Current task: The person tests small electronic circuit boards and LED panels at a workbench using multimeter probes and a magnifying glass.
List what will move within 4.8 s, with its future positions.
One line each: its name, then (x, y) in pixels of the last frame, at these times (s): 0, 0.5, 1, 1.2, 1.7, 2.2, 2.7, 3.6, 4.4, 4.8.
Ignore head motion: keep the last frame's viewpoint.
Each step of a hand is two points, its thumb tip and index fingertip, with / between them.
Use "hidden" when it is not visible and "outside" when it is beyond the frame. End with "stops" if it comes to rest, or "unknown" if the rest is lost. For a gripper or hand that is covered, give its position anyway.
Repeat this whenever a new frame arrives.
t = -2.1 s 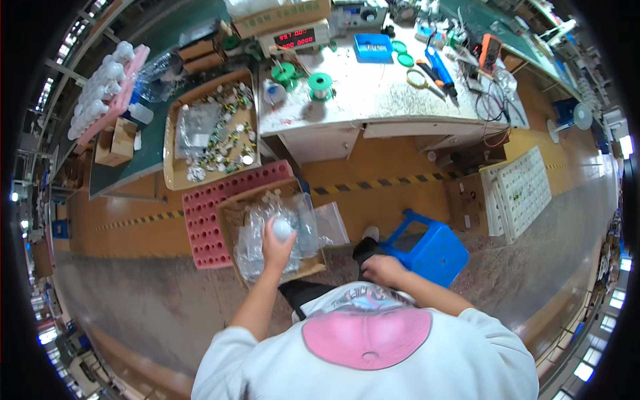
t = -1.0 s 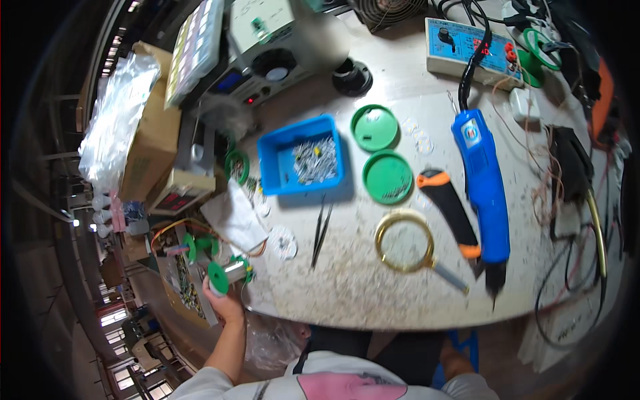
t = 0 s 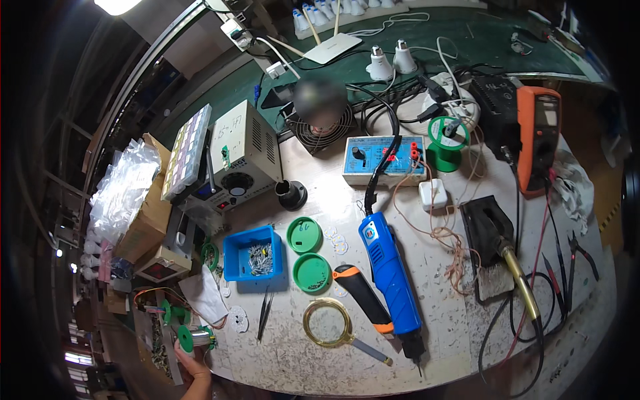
white LED bulb: (189, 344) (193, 338) (191, 350) (130, 346) hidden hidden hidden hidden hidden hidden
white bulb housing with blue battery: (173, 325) (173, 325) (173, 325) (173, 325) (173, 325) (173, 325) (173, 325) (178, 321) (199, 393) (250, 369)
long green circuit board: (226, 156) hidden hidden hidden hidden hidden hidden hidden (232, 155) (213, 208)
small driver board with white disc: hidden hidden hidden hidden hidden (212, 335) (218, 330) (225, 344) stops
left hand: (195, 344)/(180, 340) (200, 332)/(182, 331) (200, 347)/(180, 344) (138, 344)/(121, 344) (124, 319)/(122, 318) (161, 350)/(157, 340) (219, 376)/(216, 372) (174, 325)/(168, 321) (192, 384)/(187, 375) (239, 364)/(244, 360)
right hand: (435, 358)/(439, 351) (448, 347)/(449, 338) (410, 376)/(414, 370) (396, 378)/(400, 370) (381, 387)/(384, 380) (251, 374)/(241, 368) (232, 337)/(229, 327) (275, 362)/(268, 355) (245, 139)/(256, 123) (246, 130)/(253, 123)

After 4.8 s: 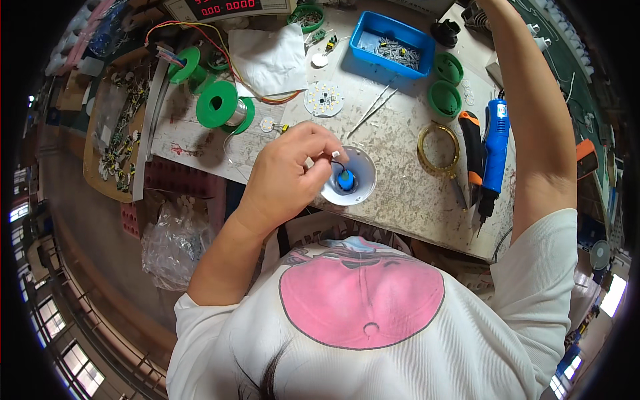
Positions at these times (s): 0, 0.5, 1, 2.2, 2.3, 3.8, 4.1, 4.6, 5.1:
white bulb housing with blue battery: (348, 176) (354, 175) (390, 190) (386, 195) (387, 194) (362, 188) (364, 188) stops
long green circuit board: outside (424, 36) (397, 136) (387, 162) (381, 157) (343, 177) (344, 179) (343, 183) (341, 189)
left hand: (318, 165)/(339, 160) (340, 177)/(355, 165) (380, 177)/(386, 171) (386, 179)/(387, 172) (386, 179)/(386, 171) (341, 182)/(339, 155) (342, 186)/(340, 160) (337, 183)/(335, 164) (338, 182)/(341, 161)
right hand: outside (442, 46)/(428, 29) (404, 136)/(396, 101) (390, 179)/(399, 173) (388, 182)/(394, 174) (359, 176)/(359, 167) (364, 176)/(363, 167) (361, 180)/(363, 172) (361, 185)/(364, 178)

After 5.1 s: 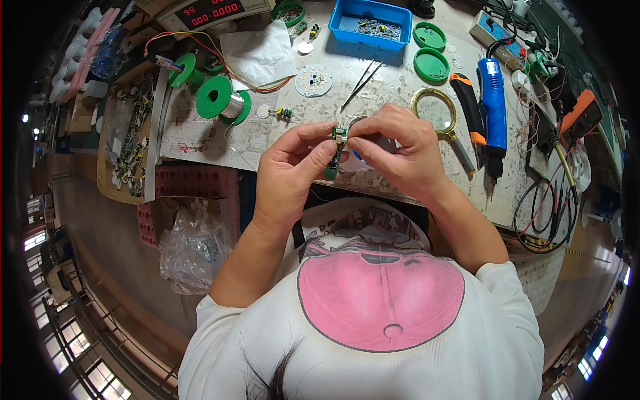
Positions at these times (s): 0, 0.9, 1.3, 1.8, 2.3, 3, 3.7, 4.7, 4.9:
white bulb housing with blue battery: (358, 152) (361, 155) (353, 149) (353, 138) (342, 131) (347, 130) (347, 113) stops
long green circuit board: (335, 153) (331, 158) (330, 159) (331, 156) (325, 145) (322, 145) (321, 149) stops
left hand: (330, 145)/(332, 127) (326, 140)/(328, 132) (317, 139)/(324, 131) (316, 138)/(320, 128) (311, 130)/(315, 118) (316, 141)/(316, 118) (318, 150)/(310, 127) (322, 150)/(313, 129) (323, 151)/(318, 133)
right hand: (354, 146)/(356, 139) (347, 144)/(348, 135) (344, 139)/(342, 131) (343, 134)/(344, 124) (340, 148)/(332, 97) (339, 150)/(341, 100) (343, 146)/(349, 89) unknown

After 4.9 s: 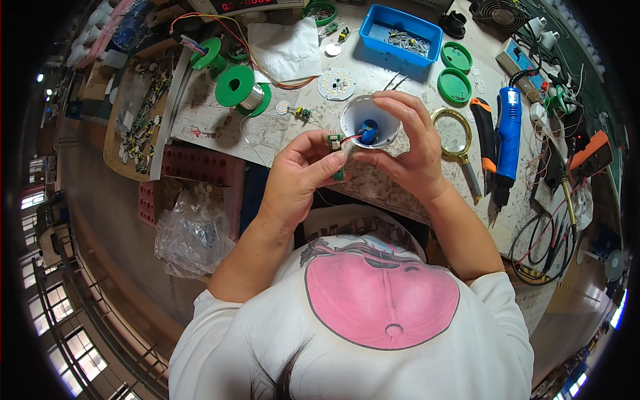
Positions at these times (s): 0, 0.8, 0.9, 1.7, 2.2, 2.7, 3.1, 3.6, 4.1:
white bulb housing with blue battery: (370, 123) (353, 117) (352, 118) (358, 116) (370, 116) (372, 120) (377, 126) stops
long green circuit board: (337, 157) (348, 163) (350, 163) (355, 160) (362, 159) (362, 163) stops
left hand: (338, 157)/(336, 138) (339, 154)/(345, 144) (343, 154)/(347, 145) (351, 153)/(354, 144) (349, 147)/(360, 135) (350, 154)/(359, 141) (350, 155)/(359, 141) (345, 152)/(358, 141) (343, 155)/(354, 143)
right hand: (360, 154)/(376, 100) (366, 151)/(367, 139) (366, 152)/(368, 142) (370, 150)/(378, 145) (373, 143)/(378, 135) (370, 146)/(375, 137) stops

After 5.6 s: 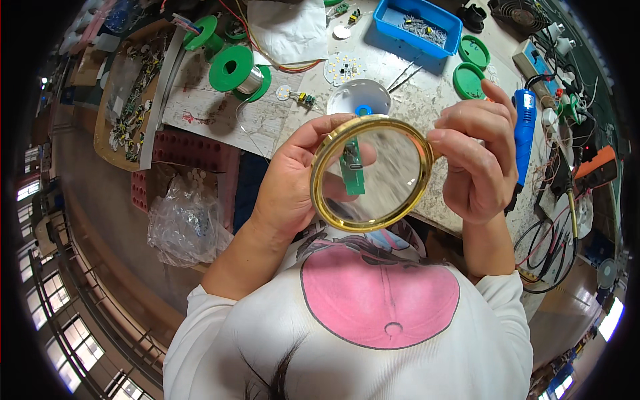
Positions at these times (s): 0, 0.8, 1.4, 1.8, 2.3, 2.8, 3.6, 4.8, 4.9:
white bulb housing with blue battery: (359, 104) (365, 104) (357, 102) (353, 101) (346, 102) (340, 118) stops
long green circuit board: (351, 162) (364, 160) (364, 161) (358, 157) (345, 168) (331, 161) (339, 163) stops
gold-rimmed magnifying glass: (372, 174) (372, 181) (369, 183) (365, 183) (395, 152) (419, 156) stops
metal tweezers: (403, 77) (403, 77) (403, 77) (403, 77) (403, 77) (403, 77) (413, 157) (424, 161) (422, 163)
left hand: (351, 155)/(353, 122) (356, 143)/(363, 128) (356, 143)/(359, 125) (351, 142)/(355, 123) (341, 151)/(343, 120) (321, 163)/(320, 128) (331, 164)/(326, 131) stops
right hand: (441, 141)/(430, 128) (445, 152)/(444, 140) (444, 154)/(442, 143) (440, 157)/(439, 142) (469, 138)/(465, 121) (441, 116)/(429, 98) (381, 161)/(399, 139) (391, 163)/(409, 145) (388, 161)/(405, 144)

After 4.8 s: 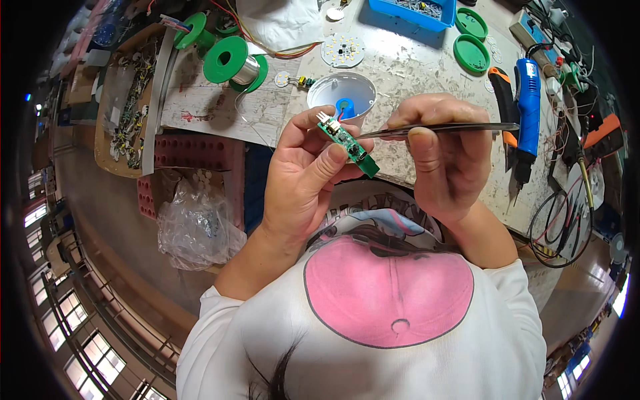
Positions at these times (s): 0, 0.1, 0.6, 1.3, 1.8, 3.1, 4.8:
white bulb housing with blue battery: (341, 99) (343, 99) (341, 99) (383, 115) (391, 114) (377, 108) hidden
long green circuit board: (348, 146) (349, 147) (352, 148) (365, 151) (378, 151) (366, 151) (367, 156)
metal tweezers: (440, 129) (439, 131) (436, 135) (415, 87) (444, 73) stops
left hand: (339, 147)/(328, 111) (340, 148)/(329, 111) (344, 150)/(331, 114) (358, 148)/(352, 109) (373, 147)/(365, 116) (366, 146)/(359, 111) (367, 153)/(363, 120)
right hand: (405, 135)/(422, 114) (402, 133)/(418, 113) (400, 139)/(418, 120) (426, 86)/(417, 75) (398, 141)/(398, 102) (390, 142)/(406, 120) unknown

